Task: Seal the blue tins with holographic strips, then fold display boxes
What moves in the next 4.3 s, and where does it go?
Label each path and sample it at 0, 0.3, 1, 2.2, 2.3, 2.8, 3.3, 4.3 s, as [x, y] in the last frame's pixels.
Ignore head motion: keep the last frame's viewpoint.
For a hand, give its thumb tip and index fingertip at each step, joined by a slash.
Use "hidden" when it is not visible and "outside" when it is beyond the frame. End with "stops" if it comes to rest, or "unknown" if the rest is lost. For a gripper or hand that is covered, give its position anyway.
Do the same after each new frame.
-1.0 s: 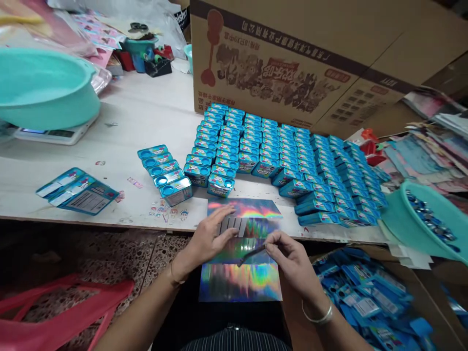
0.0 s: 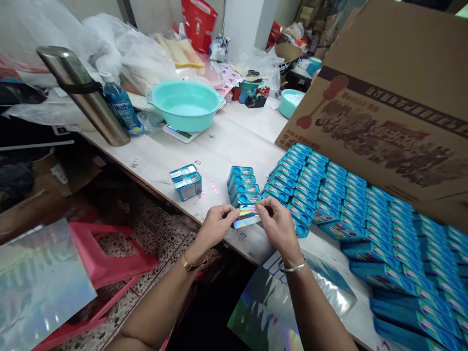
holographic sticker sheet: [289, 302] [289, 302] [289, 302] [289, 302] [289, 302] [289, 302] [289, 302] [297, 324]
holographic strip: [247, 216] [246, 214] [247, 212] [242, 198] [241, 199] [242, 200] [248, 199] [248, 199]
left hand: [242, 210]/[237, 224] [242, 208]/[235, 220] [242, 213]/[234, 214] [234, 198]/[229, 186] [235, 198]/[229, 187] [236, 199]/[230, 188] [233, 222]/[225, 207] [302, 279]/[300, 279]
right hand: [257, 205]/[257, 210] [258, 205]/[256, 211] [262, 209]/[262, 205] [254, 192]/[246, 182] [253, 193]/[245, 181] [251, 193]/[252, 184] [319, 209]/[308, 199] [311, 301]/[305, 284]

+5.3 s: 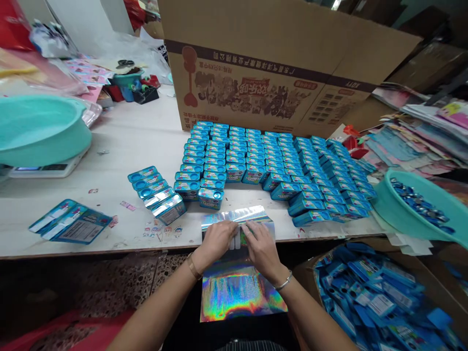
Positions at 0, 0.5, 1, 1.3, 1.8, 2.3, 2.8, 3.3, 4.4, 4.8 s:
holographic sticker sheet: [241, 265] [241, 265] [241, 265] [242, 264] [230, 252] stops
holographic strip: hidden hidden hidden [250, 236] [224, 233] [160, 230] [111, 295] [133, 205] [154, 191] [143, 182]
holographic strip: hidden hidden hidden hidden hidden hidden [107, 232] [81, 208] [111, 194] [104, 189]
left hand: [235, 230]/[236, 231] [234, 231]/[236, 231] [235, 231]/[236, 232] [234, 232]/[235, 232] [190, 224]/[221, 222] [155, 235]/[159, 240] [85, 242]/[110, 227] [119, 215]/[90, 206] [143, 195]/[120, 193] [86, 203]/[116, 192]
right hand: [249, 238]/[238, 226] [246, 232]/[242, 224] [247, 231]/[242, 230] [256, 245]/[250, 248] [227, 229]/[233, 233] [160, 237]/[149, 219] [131, 284]/[107, 276] [127, 209]/[131, 198] [158, 184]/[147, 177] [151, 169]/[144, 163]

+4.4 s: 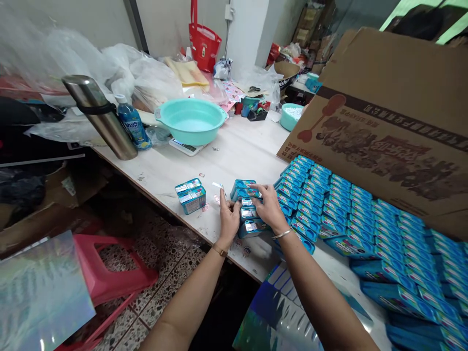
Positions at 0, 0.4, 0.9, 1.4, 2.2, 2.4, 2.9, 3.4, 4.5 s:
holographic sticker sheet: [292, 317] [292, 317] [292, 317] [292, 317] [292, 317] [292, 317] [292, 317] [292, 317] [293, 345]
holographic strip: [218, 186] [233, 188] [240, 194] [245, 187] [244, 189] [243, 190] [241, 190] [239, 190] hidden
left hand: [238, 201]/[221, 187] [223, 195]/[233, 192] [238, 195]/[236, 201] [234, 185]/[232, 194] [235, 187]/[236, 194] [234, 186]/[235, 194] [232, 191]/[232, 198] [233, 191]/[233, 192] [318, 304]/[319, 300]
right hand: [253, 198]/[248, 187] [264, 187]/[258, 178] [242, 189]/[247, 193] [252, 178]/[251, 182] [243, 185]/[249, 192] [246, 184]/[248, 191] [247, 187]/[245, 193] [249, 190]/[243, 183] [334, 319]/[324, 303]

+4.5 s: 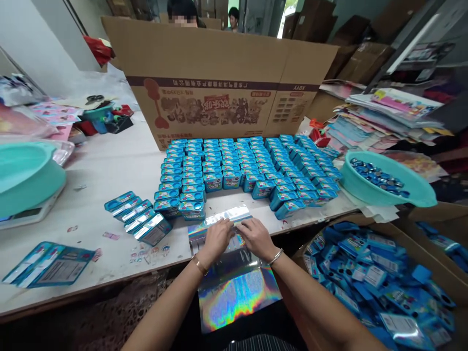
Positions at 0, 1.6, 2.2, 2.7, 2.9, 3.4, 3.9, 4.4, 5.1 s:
holographic sticker sheet: [231, 271] hidden [221, 257] stops
holographic strip: hidden [249, 248] [172, 236] [127, 238] [102, 228] [90, 214] [94, 205] [109, 204] [116, 204]
right hand: [241, 232]/[235, 228] [252, 238]/[256, 241] [165, 232]/[180, 225] [122, 228]/[140, 218] [99, 219]/[117, 209] [77, 209]/[96, 201] [99, 195]/[104, 190] [121, 194]/[117, 194] [126, 196]/[119, 195]

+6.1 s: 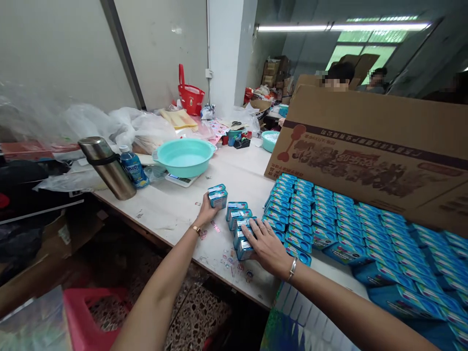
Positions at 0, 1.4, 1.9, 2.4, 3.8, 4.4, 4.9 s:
pair of blue tins: [217, 196] [227, 172] stops
short row of five blue tins: [242, 228] [221, 194] stops
long row of blue tins: [279, 197] [279, 197] [279, 197] [279, 200] [256, 221] [242, 236] [242, 233]
pair of blue tins: [273, 230] [273, 230] [271, 229] [269, 233] [219, 231] [209, 221] [206, 226]
left hand: [223, 207]/[213, 192] [201, 178]/[208, 182] [274, 249]/[253, 231] [288, 251]/[259, 236] [224, 230]/[209, 225] [194, 218]/[202, 221] [198, 243]/[186, 236]
right hand: [249, 254]/[241, 227] [252, 190]/[255, 178] [277, 180]/[283, 179] [276, 180]/[283, 180] [270, 204]/[273, 198] [261, 233]/[264, 206] [260, 239]/[262, 207]

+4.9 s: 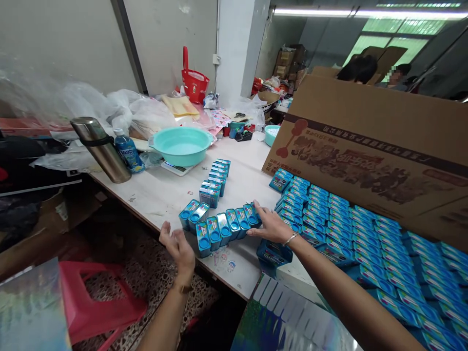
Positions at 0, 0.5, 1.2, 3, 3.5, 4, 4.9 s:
long row of blue tins: [228, 225] [230, 225] [241, 214] [246, 211] [252, 214] stops
pair of blue tins: [194, 214] [194, 214] [194, 214] [194, 214] [194, 214] [194, 214] [213, 235]
left hand: [182, 230]/[172, 223] [219, 243]/[200, 233] [214, 208]/[214, 204] [224, 182]/[233, 185] [236, 181]/[242, 183] unknown
right hand: [246, 233]/[252, 202] [252, 242]/[258, 202] [255, 232]/[262, 208] [255, 188]/[265, 185] [247, 179]/[247, 179] [261, 180]/[261, 182] [286, 259]/[288, 232]

